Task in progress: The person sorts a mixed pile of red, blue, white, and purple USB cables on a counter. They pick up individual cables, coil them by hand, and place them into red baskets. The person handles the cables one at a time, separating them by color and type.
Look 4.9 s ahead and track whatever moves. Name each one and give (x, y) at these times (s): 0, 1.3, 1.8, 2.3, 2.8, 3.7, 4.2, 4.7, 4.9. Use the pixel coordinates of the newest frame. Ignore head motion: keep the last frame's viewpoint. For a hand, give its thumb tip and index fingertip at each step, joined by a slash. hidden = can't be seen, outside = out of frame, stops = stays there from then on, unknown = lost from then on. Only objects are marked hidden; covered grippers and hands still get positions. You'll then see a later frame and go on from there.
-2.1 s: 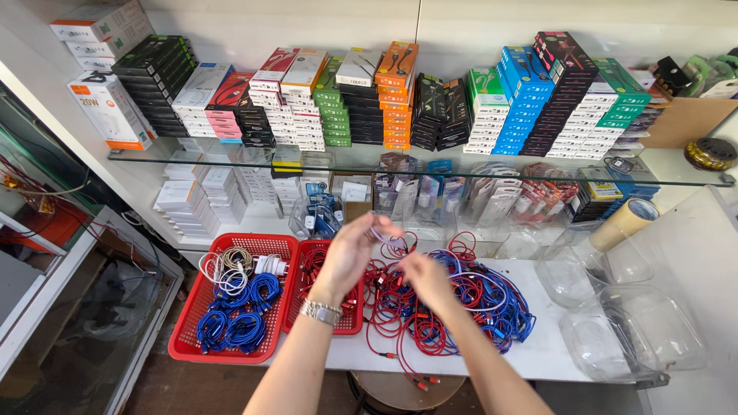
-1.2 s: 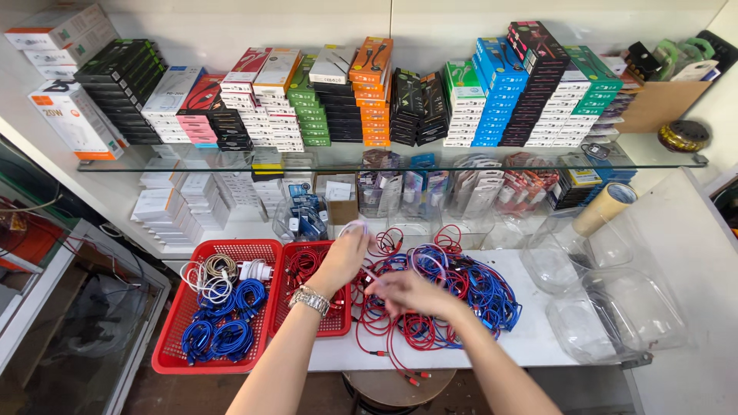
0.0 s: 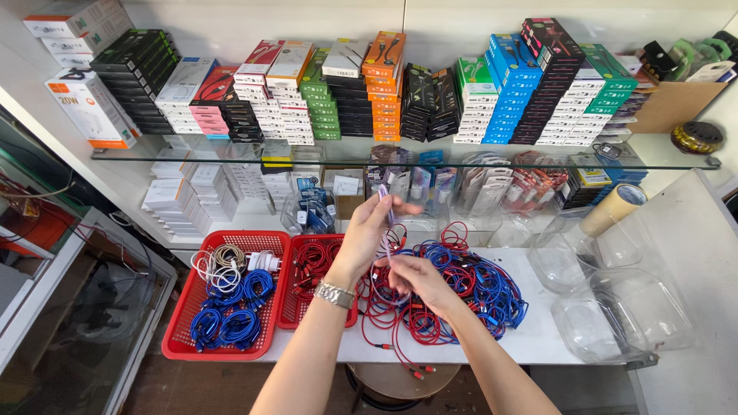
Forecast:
light purple USB cable: (385, 217) (385, 258) (384, 268) (388, 264) (392, 270) (410, 264) (405, 271) (393, 254) (394, 261)
left hand: (385, 201)/(397, 210) (369, 240)/(374, 257) (380, 256)/(387, 271) (398, 251)/(398, 264) (386, 269)/(389, 268) (400, 260)/(412, 262) (398, 263)/(402, 269) (388, 248)/(379, 254) (384, 256)/(389, 260)
right hand: (394, 262)/(380, 266) (409, 250)/(401, 249) (393, 266)/(403, 261) (397, 260)/(403, 265) (405, 270)/(413, 266) (442, 264)/(418, 253) (439, 268)/(433, 263) (417, 265)/(410, 260) (408, 265)/(410, 258)

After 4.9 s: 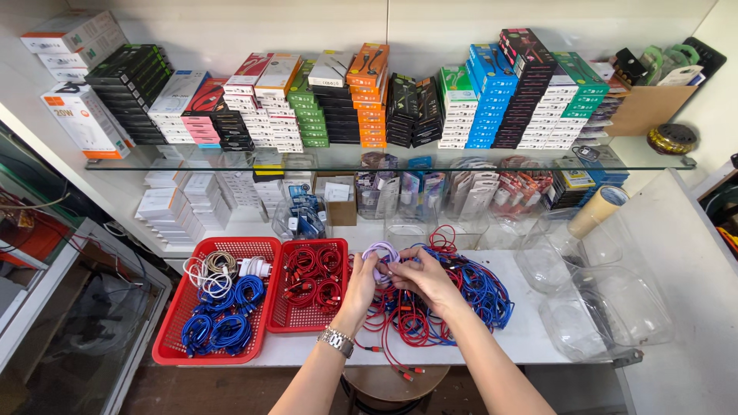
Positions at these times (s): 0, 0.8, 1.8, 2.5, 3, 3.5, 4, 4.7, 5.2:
light purple USB cable: (382, 261) (291, 273) (246, 256) (222, 261) stops
white USB cable: (209, 278) (209, 278) (210, 279) (190, 292) (305, 241) (428, 255) (426, 292) (395, 284) (429, 323)
left hand: (373, 256)/(377, 260) (290, 274)/(291, 271) (209, 280)/(200, 283) (160, 271)/(182, 267) (238, 241)/(250, 246) (312, 242)/(323, 244) (373, 236)/(380, 241) (372, 208)/(382, 205) (372, 209)/(387, 206)
right hand: (395, 265)/(398, 258) (296, 272)/(295, 259) (257, 253)/(260, 250) (224, 262)/(223, 263) (336, 206)/(328, 215) (456, 210)/(444, 214) (413, 264)/(407, 273) (393, 276)/(382, 276) (414, 263)/(400, 270)

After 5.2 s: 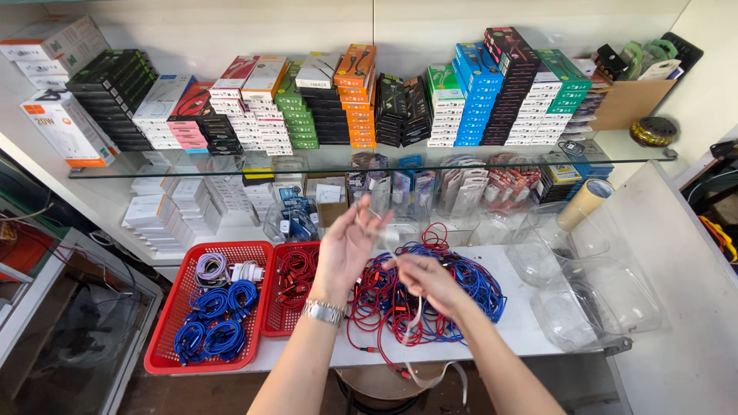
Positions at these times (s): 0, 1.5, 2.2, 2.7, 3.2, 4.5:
white USB cable: (413, 317) (378, 278) (374, 266) (388, 254) (385, 257) (383, 246)
left hand: (356, 209)/(370, 206) (386, 265)/(375, 291) (376, 244)/(381, 274) (384, 252)/(389, 252) (379, 256)/(374, 260) (376, 247)/(368, 251)
right hand: (399, 260)/(386, 267) (402, 268)/(402, 268) (386, 269)/(390, 273) (405, 246)/(399, 255) (392, 256)/(394, 249) (390, 259)/(389, 261)

